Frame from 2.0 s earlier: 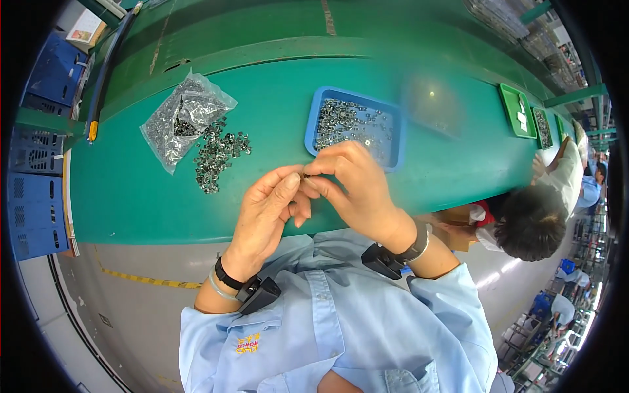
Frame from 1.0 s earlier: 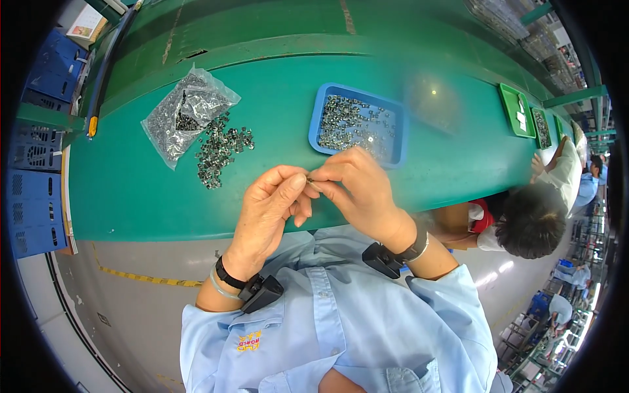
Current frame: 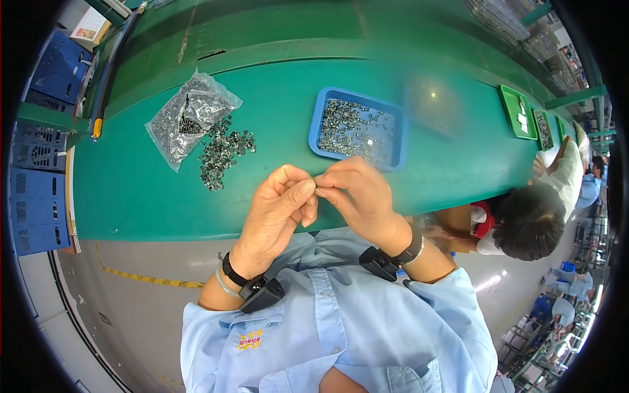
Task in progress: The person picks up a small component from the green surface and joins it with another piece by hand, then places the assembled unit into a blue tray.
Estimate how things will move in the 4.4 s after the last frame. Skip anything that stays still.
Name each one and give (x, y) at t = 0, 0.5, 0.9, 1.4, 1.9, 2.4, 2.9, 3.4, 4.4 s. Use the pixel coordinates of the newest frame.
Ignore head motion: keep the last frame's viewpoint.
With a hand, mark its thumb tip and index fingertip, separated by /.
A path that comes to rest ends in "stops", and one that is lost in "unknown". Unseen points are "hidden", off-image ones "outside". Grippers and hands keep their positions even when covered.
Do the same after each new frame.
small dark metal component: hidden hidden hidden hidden hidden hidden (236, 116) (282, 183) (312, 183)
left hand: (303, 179)/(309, 187) (302, 185)/(314, 184) (303, 186)/(310, 189) (307, 180)/(320, 187) (309, 183)/(318, 182) (267, 183)/(274, 177) (255, 183)/(264, 177) (269, 178)/(281, 177) (302, 182)/(309, 185)
right hand: (319, 192)/(324, 181) (323, 197)/(326, 187) (323, 197)/(325, 188) (327, 194)/(332, 185) (325, 191)/(331, 186) (319, 120)/(315, 113) (243, 118)/(241, 112) (289, 188)/(286, 176) (318, 193)/(320, 183)

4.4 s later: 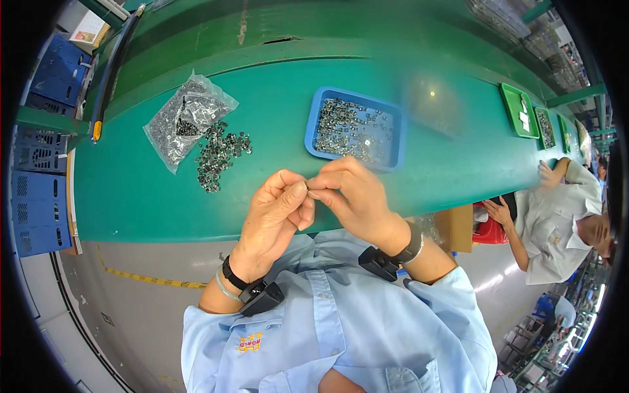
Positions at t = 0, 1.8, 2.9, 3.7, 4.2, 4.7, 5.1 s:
small dark metal component: (308, 185) (321, 194) hidden hidden hidden hidden hidden
small dark metal component: hidden hidden hidden (252, 156) (286, 177) (305, 183) (311, 185)
left hand: (297, 183)/(304, 187) (307, 187)/(315, 195) (307, 178)/(316, 178) (240, 187)/(250, 184) (274, 174)/(291, 177) (294, 177)/(305, 188) (299, 179)/(310, 188)
right hand: (314, 195)/(315, 185) (326, 199)/(329, 190) (351, 161)/(354, 153) (260, 161)/(260, 152) (293, 184)/(293, 171) (313, 189)/(314, 179) (320, 191)/(321, 182)

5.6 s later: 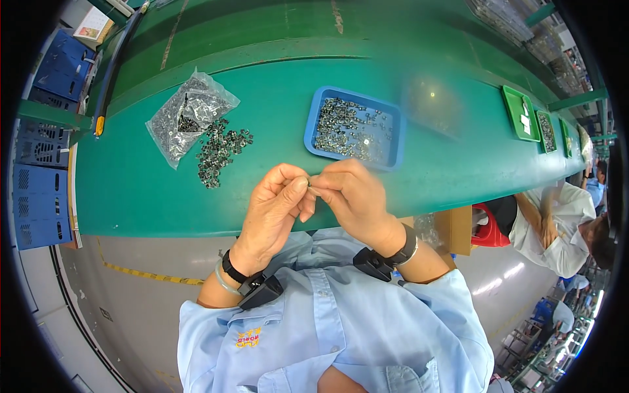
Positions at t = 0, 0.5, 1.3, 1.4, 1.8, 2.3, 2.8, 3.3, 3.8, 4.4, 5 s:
small dark metal component: (310, 183) (313, 183) (319, 191) (320, 191) (317, 191) (319, 187) (321, 187) (322, 184) hidden hidden hidden
small dark metal component: hidden hidden hidden hidden hidden hidden hidden hidden hidden (257, 140) (287, 172)
left hand: (299, 178)/(306, 182) (300, 177)/(308, 183) (306, 185)/(310, 192) (306, 185)/(310, 190) (303, 185)/(313, 188) (306, 181)/(314, 187) (305, 177)/(313, 186) (308, 177)/(315, 184) (286, 182)/(296, 182) (239, 182)/(249, 179) (276, 171)/(290, 173)
right hand: (312, 191)/(315, 182) (318, 190)/(321, 181) (320, 196)/(324, 188) (320, 196)/(325, 187) (321, 194)/(324, 187) (323, 191)/(325, 183) (325, 189)/(326, 182) (324, 189)/(327, 182) (351, 129)/(346, 121) (263, 144)/(263, 137) (295, 177)/(293, 164)

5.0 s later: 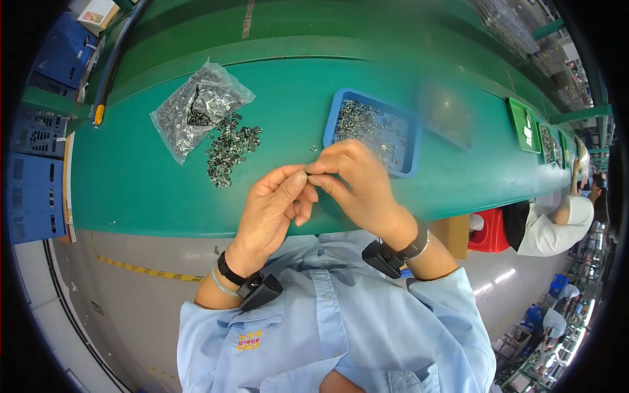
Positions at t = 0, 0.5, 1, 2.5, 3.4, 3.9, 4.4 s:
small dark metal component: (308, 174) (319, 183) (324, 189) (331, 189) hidden hidden hidden
small dark metal component: (313, 148) (313, 148) (313, 148) (313, 148) (313, 148) (294, 151) (320, 177)
left hand: (297, 172)/(310, 176) (307, 178)/(313, 183) (310, 183)/(318, 187) (313, 179)/(322, 190) (293, 186)/(303, 185) (282, 180)/(295, 174) (309, 181)/(317, 183)
right hand: (315, 179)/(315, 166) (325, 190)/(329, 179) (332, 194)/(335, 184) (334, 194)/(339, 185) (354, 141)/(355, 128) (305, 158)/(304, 151) (327, 182)/(324, 176)

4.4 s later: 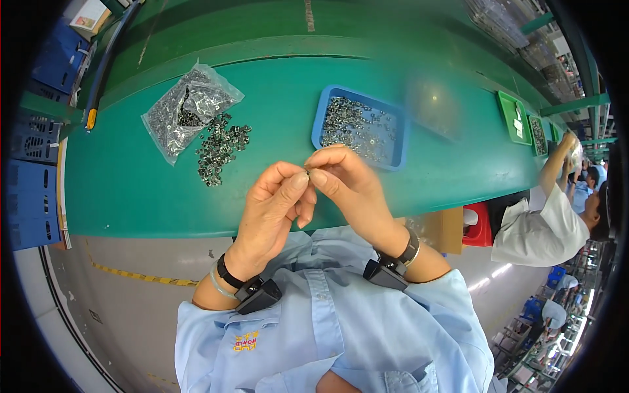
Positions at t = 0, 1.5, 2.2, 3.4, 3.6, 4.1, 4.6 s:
small dark metal component: (309, 172) (323, 184) (327, 192) (334, 182) hidden hidden hidden
small dark metal component: hidden hidden hidden hidden hidden (250, 130) (278, 161)
left hand: (298, 176)/(306, 178) (311, 179)/(315, 184) (312, 182)/(322, 188) (322, 174)/(330, 182) (306, 173)/(316, 174) (261, 180)/(270, 177) (270, 165)/(281, 163)
right hand: (316, 177)/(312, 170) (328, 192)/(330, 183) (329, 198)/(335, 189) (337, 185)/(342, 178) (362, 145)/(363, 133) (260, 129)/(259, 121) (286, 167)/(281, 154)

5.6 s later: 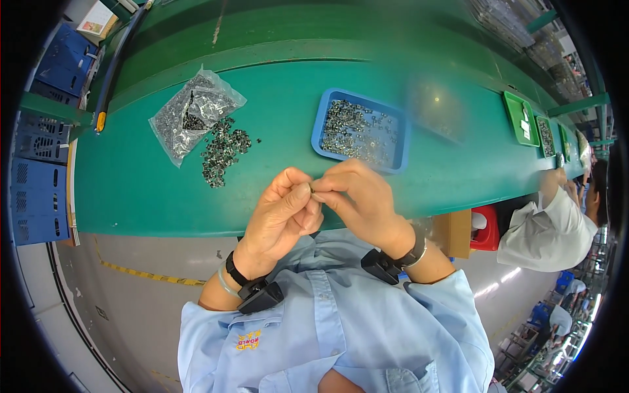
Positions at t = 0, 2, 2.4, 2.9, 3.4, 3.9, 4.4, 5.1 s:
small dark metal component: (312, 190) (325, 188) (338, 193) hidden hidden hidden hidden hidden
small dark metal component: (258, 140) (258, 140) (258, 140) (258, 140) (267, 172) (297, 179) (306, 180) (314, 180)
left hand: (300, 182)/(309, 186) (313, 184)/(318, 188) (323, 185)/(330, 188) (258, 182)/(266, 178) (254, 174)/(265, 169) (284, 176)/(297, 175) (294, 176)/(306, 181) (303, 175)/(309, 181)
right hand: (319, 196)/(320, 187) (328, 195)/(331, 187) (341, 193)/(346, 185) (286, 137)/(285, 127) (277, 177)/(270, 165) (304, 186)/(305, 175) (316, 190)/(315, 179) (319, 189)/(322, 180)

